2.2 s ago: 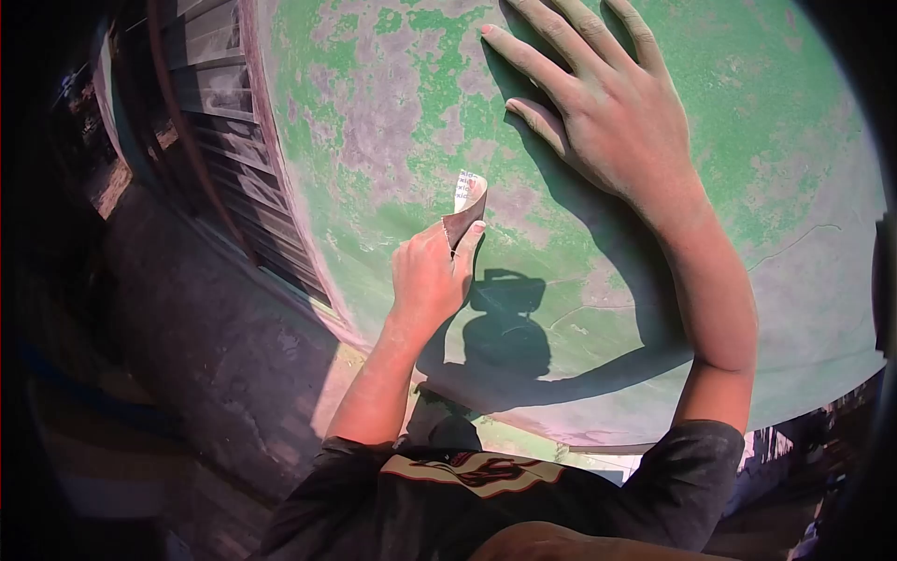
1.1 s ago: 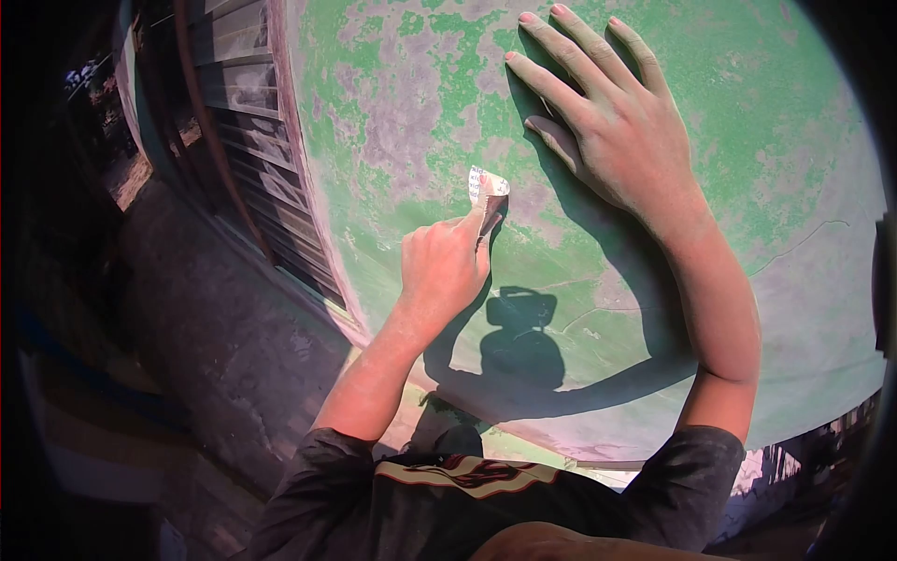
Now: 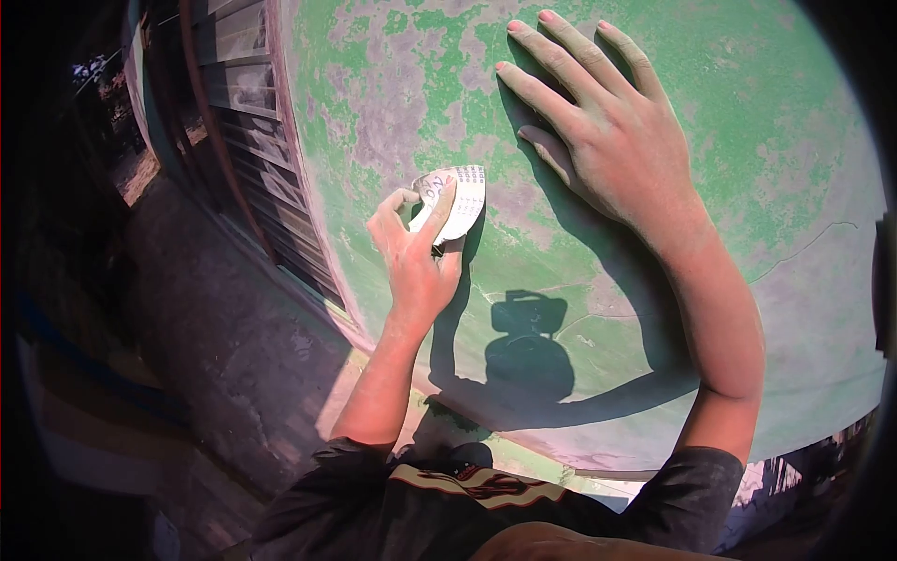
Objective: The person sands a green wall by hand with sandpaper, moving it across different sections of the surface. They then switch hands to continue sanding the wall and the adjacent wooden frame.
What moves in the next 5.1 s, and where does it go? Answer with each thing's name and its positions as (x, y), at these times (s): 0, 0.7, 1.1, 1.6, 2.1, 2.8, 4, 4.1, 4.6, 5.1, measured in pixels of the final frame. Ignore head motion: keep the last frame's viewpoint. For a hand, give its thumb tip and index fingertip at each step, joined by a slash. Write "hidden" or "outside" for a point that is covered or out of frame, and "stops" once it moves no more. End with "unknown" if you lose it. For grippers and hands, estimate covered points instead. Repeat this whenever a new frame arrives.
folded piece of sandpaper: (454, 202) (445, 206) (445, 184) (431, 168) (443, 197) (457, 185) (436, 157) (453, 178) (451, 176) (435, 165)
left hand: (451, 238)/(453, 193) (455, 213)/(459, 178) (467, 202)/(461, 162) (455, 180)/(447, 145) (456, 197)/(454, 165) (467, 195)/(463, 167) (451, 173)/(445, 142) (463, 188)/(459, 156) (461, 194)/(459, 161) (452, 179)/(450, 147)
right hand: (540, 123)/(518, 59) (562, 115)/(538, 57) (567, 122)/(538, 68) (586, 120)/(559, 70) (596, 123)/(566, 80) (526, 139)/(489, 76) (536, 156)/(504, 98) unknown

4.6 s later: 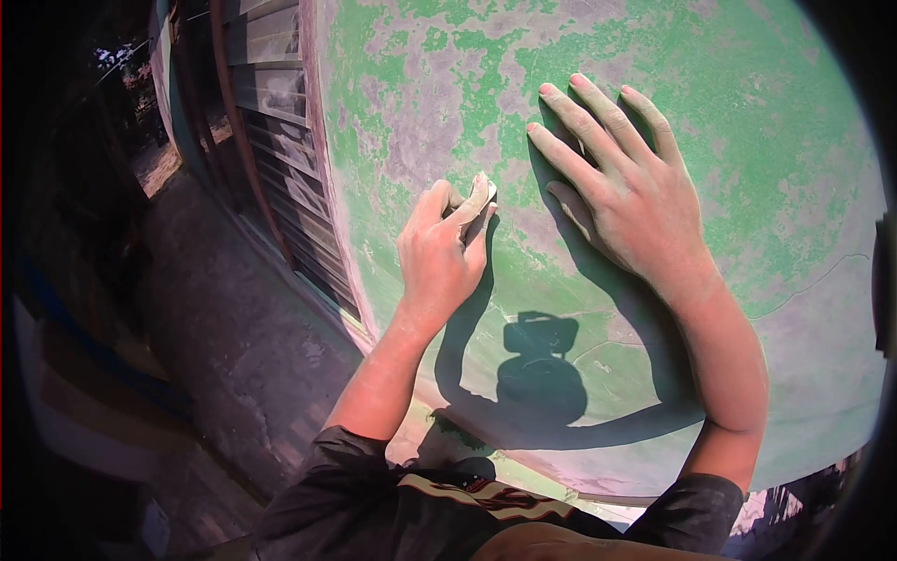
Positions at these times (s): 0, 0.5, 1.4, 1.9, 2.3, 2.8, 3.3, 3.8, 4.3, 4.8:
folded piece of sandpaper: (482, 198) (467, 186) (462, 183) (473, 181) (492, 204) (492, 209) (470, 178) (499, 217) (475, 191) (471, 175)
left hand: (491, 216)/(491, 184) (483, 201)/(483, 169) (467, 196)/(467, 165) (481, 201)/(485, 169) (493, 225)/(501, 193) (495, 221)/(502, 188) (484, 201)/(487, 170) (497, 217)/(496, 200) (485, 207)/(487, 175) (489, 197)/(489, 166)
right hand: (565, 179)/(547, 131) (569, 178)/(554, 135) (571, 185)/(557, 140) (571, 183)/(558, 142) (571, 187)/(553, 138) (573, 187)/(553, 139) (573, 185)/(563, 151) (576, 190)/(554, 144) (571, 191)/(558, 149) (572, 195)/(558, 151)

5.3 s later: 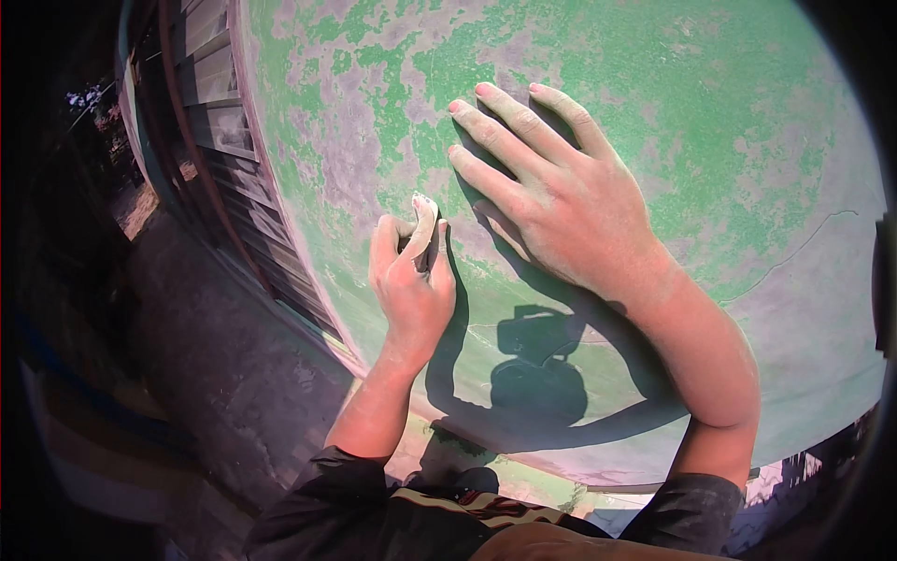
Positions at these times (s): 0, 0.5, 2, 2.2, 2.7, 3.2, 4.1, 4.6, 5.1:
folded piece of sandpaper: (425, 223) (457, 241) (449, 230) (416, 199) (432, 225) (363, 231) (335, 236) (363, 250) (331, 235)
left hand: (430, 224)/(425, 198) (454, 244)/(451, 207) (447, 255)/(438, 203) (424, 234)/(414, 184) (430, 242)/(429, 201) (376, 242)/(368, 225) (347, 229)/(340, 245) (366, 241)/(358, 255) (343, 228)/(335, 242)
right hand: (494, 197)/(476, 154) (494, 195)/(477, 154) (496, 195)/(469, 152) (497, 195)/(480, 163) (500, 198)/(470, 155) (502, 202)/(465, 162) (485, 244)/(459, 220) (481, 250)/(448, 225) (380, 171)/(362, 158)

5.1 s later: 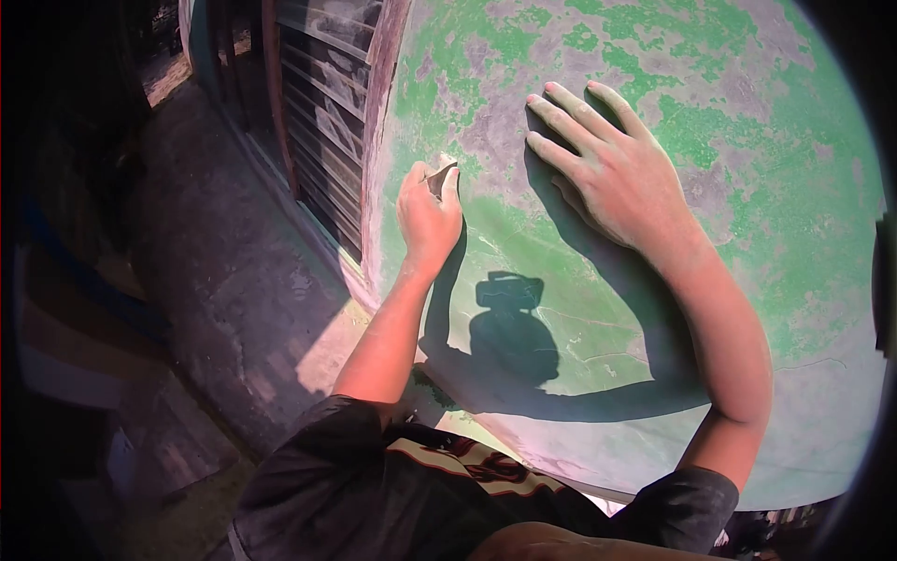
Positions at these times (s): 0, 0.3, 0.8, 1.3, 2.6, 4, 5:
folded piece of sandpaper: (440, 175) (460, 194) (436, 163) (408, 143) (413, 150) (417, 162) (409, 171)
left hand: (457, 174)/(441, 184) (466, 194)/(461, 190) (447, 165)/(443, 162) (426, 146)/(420, 140) (429, 149)/(421, 158) (431, 162)/(419, 141) (426, 173)/(416, 151)
right hand: (566, 159)/(548, 135) (511, 165)/(497, 140) (516, 182)/(499, 153) (519, 190)/(501, 158) (527, 198)/(520, 176) (529, 202)/(517, 176) (518, 183)/(511, 164)

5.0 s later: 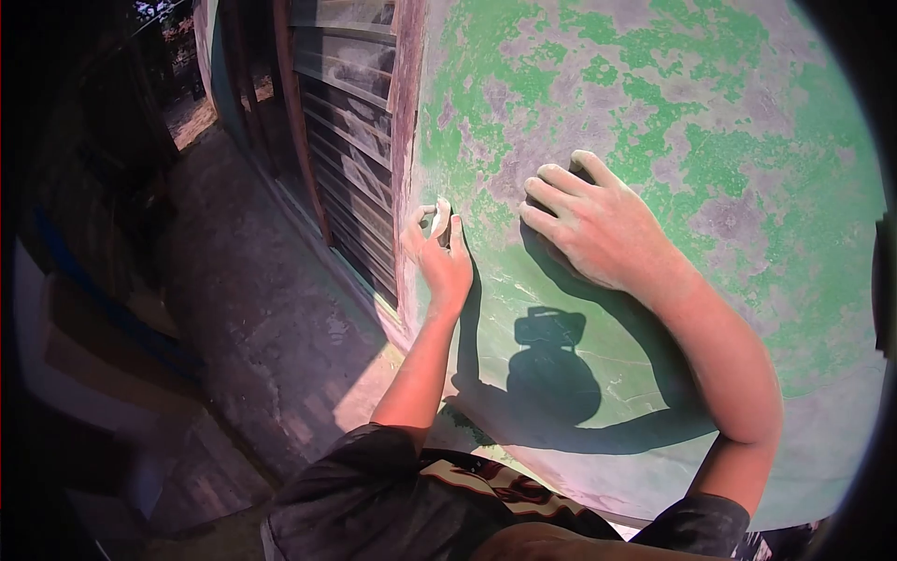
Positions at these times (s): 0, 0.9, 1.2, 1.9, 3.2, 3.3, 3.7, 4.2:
folded piece of sandpaper: (440, 220) (449, 158) (450, 169) (443, 183) (425, 131) (434, 181) (435, 146) (440, 154)
left hand: (457, 221)/(445, 199) (465, 177)/(452, 137) (455, 187)/(455, 149) (448, 199)/(453, 159) (423, 165)/(436, 117) (426, 201)/(446, 158) (425, 181)/(447, 129) (443, 186)/(451, 139)
right hand: (551, 230)/(542, 211) (543, 143)/(523, 109) (515, 75)/(480, 37) (509, 56)/(484, 31) (475, 81)/(455, 55) (467, 84)/(446, 58) (465, 88)/(449, 68) (478, 102)/(463, 81)

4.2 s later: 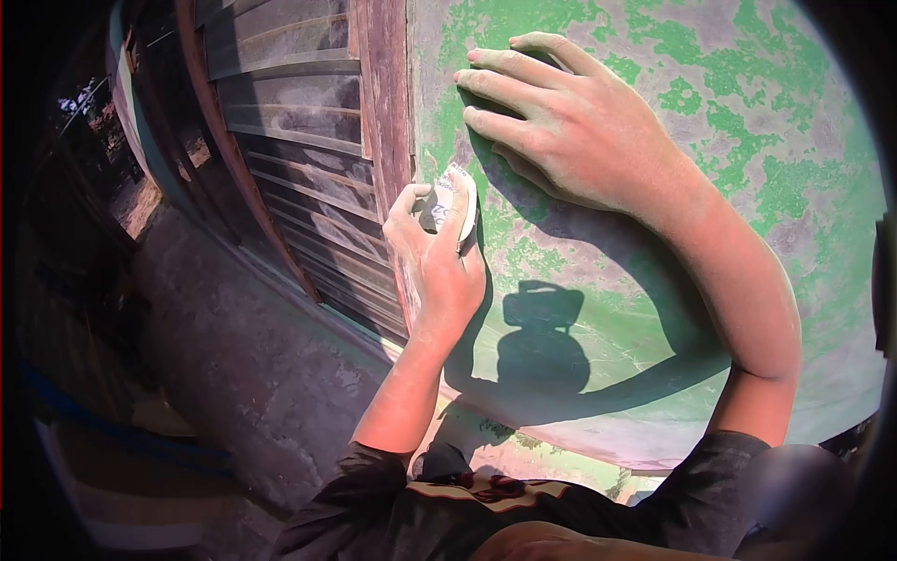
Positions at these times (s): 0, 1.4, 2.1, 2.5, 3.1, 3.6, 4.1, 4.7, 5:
folded piece of sandpaper: (454, 202) (434, 192) (474, 223) (489, 228) (465, 163) (411, 157) (449, 275) (448, 271) (523, 250)
left hand: (465, 238)/(466, 183) (461, 227)/(449, 173) (475, 247)/(475, 193) (482, 252)/(482, 191) (479, 214)/(477, 157) (428, 163)/(419, 155) (447, 275)/(427, 208) (398, 288)/(409, 251) (398, 269)/(410, 239)
right hand: (512, 138)/(486, 112) (512, 144)/(490, 117) (512, 145)/(491, 118) (512, 144)/(490, 117) (544, 117)/(548, 92) (570, 212)/(572, 175) (466, 305)/(467, 270) (420, 275)/(444, 249) (485, 234)/(514, 213)

